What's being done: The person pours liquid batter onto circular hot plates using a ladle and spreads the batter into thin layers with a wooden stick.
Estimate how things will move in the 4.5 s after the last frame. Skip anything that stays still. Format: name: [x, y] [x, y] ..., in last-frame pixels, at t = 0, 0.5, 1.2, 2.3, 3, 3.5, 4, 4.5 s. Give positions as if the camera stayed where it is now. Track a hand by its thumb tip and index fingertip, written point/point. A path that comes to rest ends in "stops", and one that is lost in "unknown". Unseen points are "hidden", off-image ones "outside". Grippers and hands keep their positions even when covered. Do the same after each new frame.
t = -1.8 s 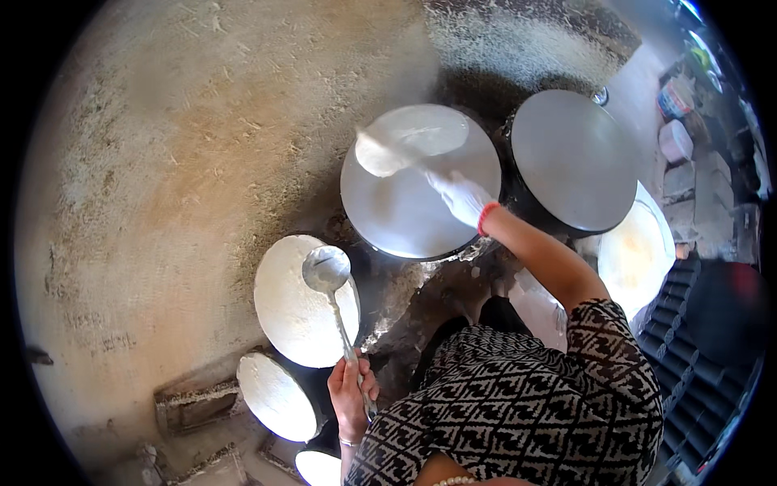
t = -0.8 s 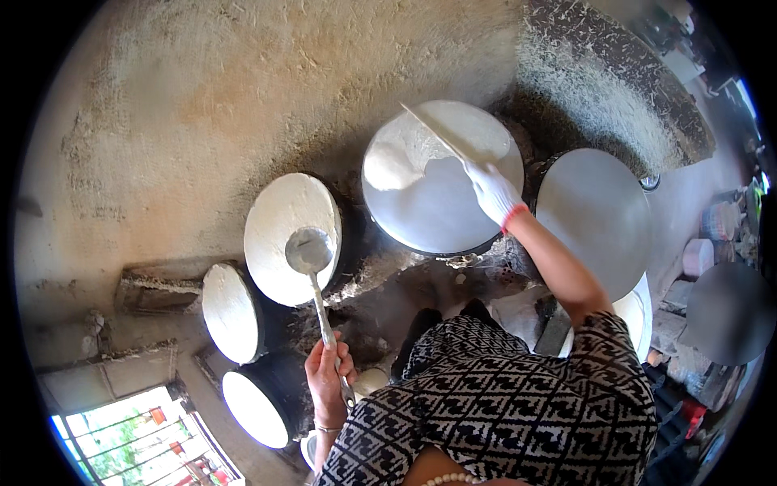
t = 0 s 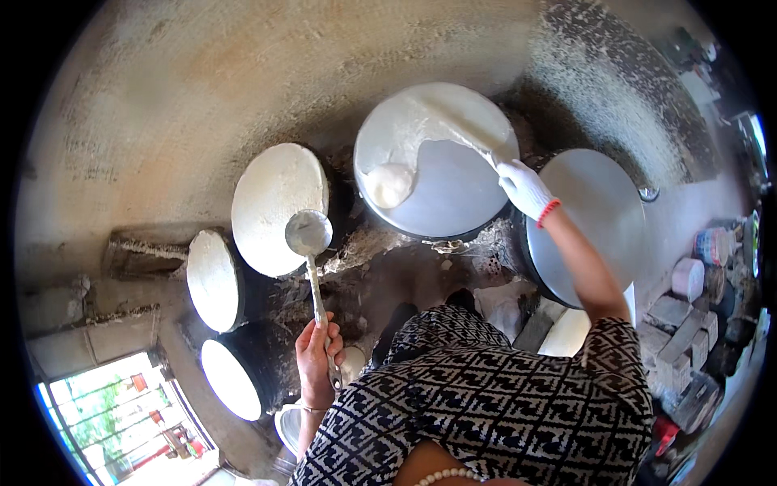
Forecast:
metal ladle: [316, 286] [282, 290] [251, 306] [292, 330] [332, 322] [336, 307] [327, 277] [364, 201]
flat wooden spreading stick: [459, 132] [442, 178] [378, 187] [441, 201] [488, 132] [505, 152] [457, 167] [501, 185]
left hand: [320, 321]/[332, 315] [283, 327]/[293, 324] [250, 340]/[260, 336] [297, 368]/[307, 362] [338, 366]/[347, 358] [340, 353]/[350, 345] [321, 313]/[333, 309] [360, 215]/[366, 224]
right hand: [501, 181]/[498, 177] [453, 237]/[461, 225] [377, 241]/[384, 229] [459, 257]/[460, 240] [497, 190]/[499, 177] [498, 200]/[499, 204] [471, 224]/[472, 216] [479, 243]/[493, 224]

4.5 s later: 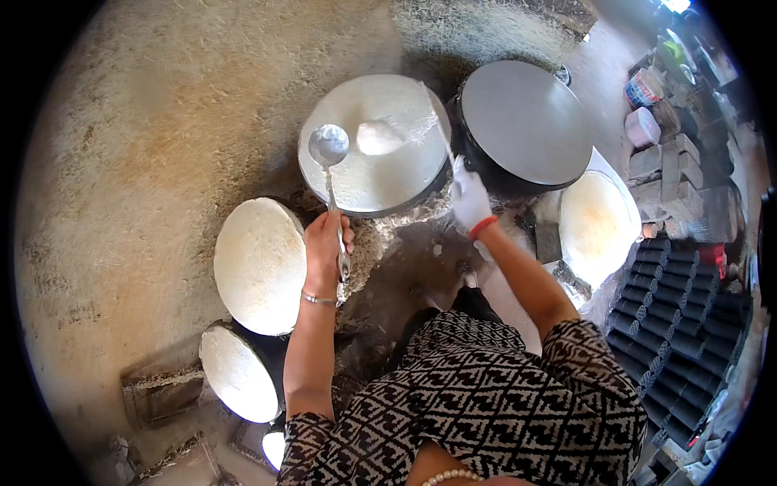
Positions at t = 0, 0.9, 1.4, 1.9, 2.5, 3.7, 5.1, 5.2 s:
metal ladle: [333, 197] [358, 277] [409, 406] [440, 466] [465, 459] outside [464, 420] [492, 387]
flat wooden spreading stick: [438, 125] [400, 146] [381, 234] [404, 445] [452, 450] outside [461, 288] [506, 234]
left hand: [336, 210]/[346, 217] [357, 319]/[378, 306] [428, 420]/[435, 416] [456, 462]/[463, 459] [468, 457]/[470, 454] outside [466, 444]/[477, 437] [485, 416]/[497, 408]
right hand: [451, 183]/[452, 161] [448, 188]/[445, 184] [456, 227]/[441, 225] [437, 419]/[428, 422] [462, 440]/[459, 438] outside [517, 320]/[512, 315] [545, 283]/[543, 277]

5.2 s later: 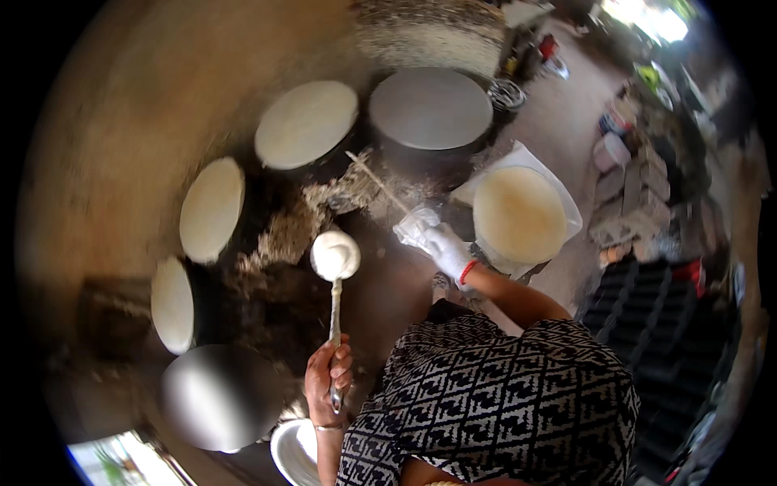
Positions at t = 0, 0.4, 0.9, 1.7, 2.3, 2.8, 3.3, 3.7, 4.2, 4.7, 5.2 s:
metal ladle: [336, 306] [427, 123] [449, 96] [402, 51] [345, 114] [341, 160] [326, 200] [319, 239] [327, 251] [334, 268] [331, 269]
flat wooden spreading stick: [382, 186] [485, 158] [491, 120] [458, 102] [447, 100] [432, 103] [443, 82] [431, 80] [416, 108] [426, 118] [444, 98]
left hand: [328, 341]/[343, 336] [403, 138]/[418, 143] [444, 107]/[442, 115] [387, 63]/[393, 68] [326, 129]/[332, 136] [320, 181]/[327, 186] [310, 226]/[314, 234] [312, 263]/[316, 272] [325, 274]/[331, 283] [336, 290]/[344, 297] [333, 289]/[339, 297]
right hand: [429, 241]/[425, 233] [507, 196]/[505, 185] [497, 167]/[498, 153] [447, 141]/[459, 128] [437, 137]/[446, 123] [430, 135]/[434, 123] [453, 119]/[453, 106] [456, 114]/[452, 102] [454, 134]/[446, 123] [468, 129]/[457, 122] [483, 127]/[472, 120]

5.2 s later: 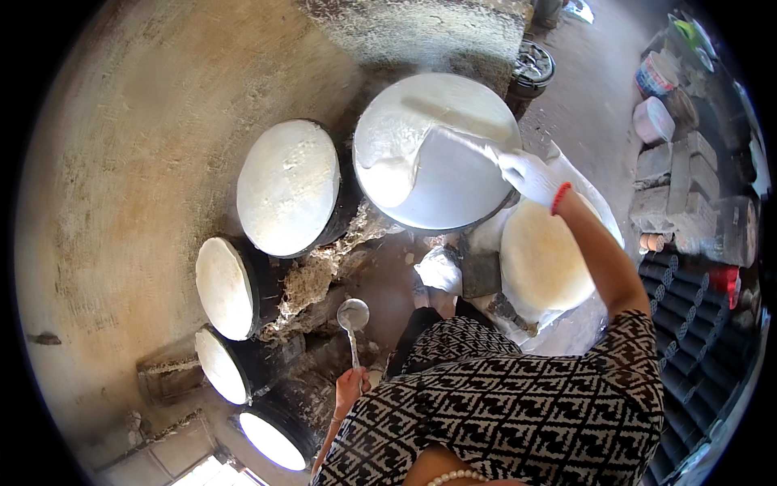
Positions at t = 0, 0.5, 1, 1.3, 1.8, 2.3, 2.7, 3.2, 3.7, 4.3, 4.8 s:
metal ladle: [353, 344] [334, 333] [303, 341] [305, 334] [319, 334] [353, 345] [373, 344] [384, 342] [369, 333] [340, 318] [357, 218]
flat wooden spreading stick: [452, 135] [434, 165] [404, 189] [381, 187] [422, 196] [454, 194] [474, 191] [484, 128] [489, 146] [471, 164] [499, 156]
left hand: [358, 366]/[365, 369] [333, 358]/[339, 359] [304, 364]/[311, 367] [304, 357]/[310, 360] [317, 358]/[322, 357] [354, 369]/[359, 369] [375, 370]/[381, 370] [388, 367]/[393, 368] [374, 364]/[381, 362] [340, 351]/[350, 349] [354, 240]/[364, 244]
right hand: [508, 177]/[493, 165] [454, 234]/[455, 228] [384, 235]/[382, 236] [381, 242]/[384, 229] [424, 256]/[429, 234] [477, 253]/[475, 231] [507, 233]/[503, 213] [527, 181]/[520, 161] [510, 180]/[509, 175] [489, 213]/[490, 190] [501, 214]/[499, 192]

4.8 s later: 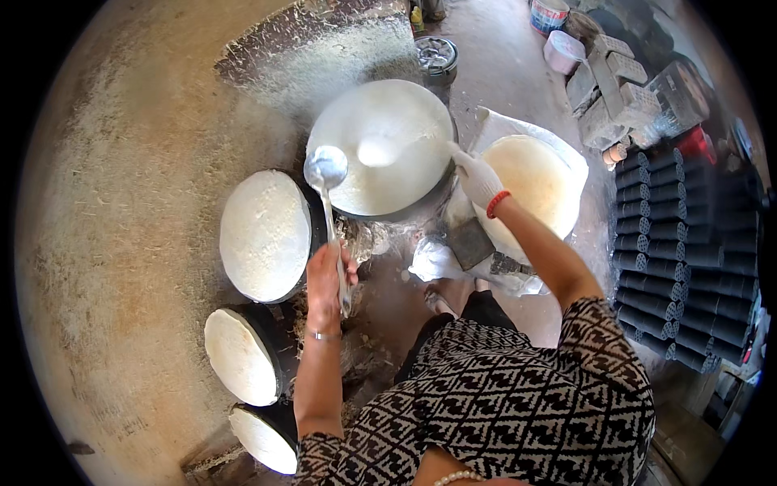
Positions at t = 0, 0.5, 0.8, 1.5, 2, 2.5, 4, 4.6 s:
metal ladle: [330, 222] [337, 210] [340, 233] [409, 401] [410, 439] [380, 454] [359, 437] [387, 413]
flat wooden spreading stick: [431, 126] [367, 150] [391, 169] [391, 125] [370, 306] [391, 460] [379, 449] [401, 436]
thin round cooked crepe: [240, 356] [240, 356] [240, 356] [240, 356] [240, 356] [240, 356] [362, 308] [521, 199]
left hand: [335, 241]/[346, 244] [333, 230]/[351, 226] [335, 280]/[359, 265] [420, 408]/[428, 406] [420, 440]/[427, 436] [398, 451]/[400, 448] [380, 447]/[382, 441] [394, 436]/[399, 429]
right hand: [455, 174]/[445, 155] [427, 221]/[417, 205] [447, 196]/[434, 182] [443, 157]/[429, 147] [432, 301]/[409, 299] [384, 438]/[358, 426] [379, 249]/[367, 237] [532, 196]/[527, 184]

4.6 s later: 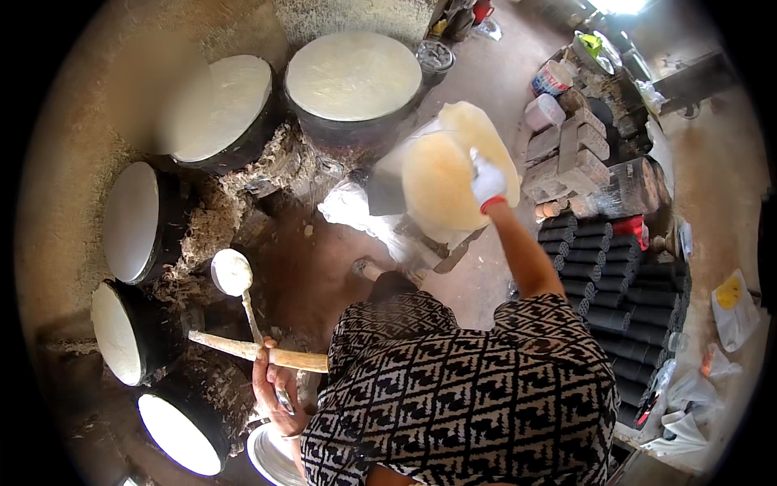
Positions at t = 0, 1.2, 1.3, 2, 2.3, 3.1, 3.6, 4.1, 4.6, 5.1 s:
metal ladle: [251, 316] [309, 450] [316, 448] [331, 468] [346, 445] outside outside [244, 434] [105, 237] [114, 209]
flat wooden spreading stick: [259, 352] [255, 435] [265, 434] [304, 442] [316, 431] outside [286, 438] [165, 351] [164, 201] [134, 181]
thin round cooked crepe: [461, 168] hidden hidden hidden hidden hidden hidden hidden [340, 145] [340, 145]
left hand: [251, 349]/[259, 342] [323, 443]/[329, 441] [332, 442]/[336, 441] [344, 466]/[344, 462] [354, 443]/[360, 444] outside [331, 485]/[328, 480] [264, 449]/[262, 441] [108, 265]/[115, 254] [121, 218]/[124, 225]
right hand: [472, 171]/[471, 160] [291, 404]/[288, 404] [294, 403]/[290, 405] [317, 424]/[314, 424] [322, 415]/[316, 418] outside [297, 409]/[294, 418] [209, 328]/[198, 330] [206, 201]/[197, 197] [167, 198]/[157, 191]

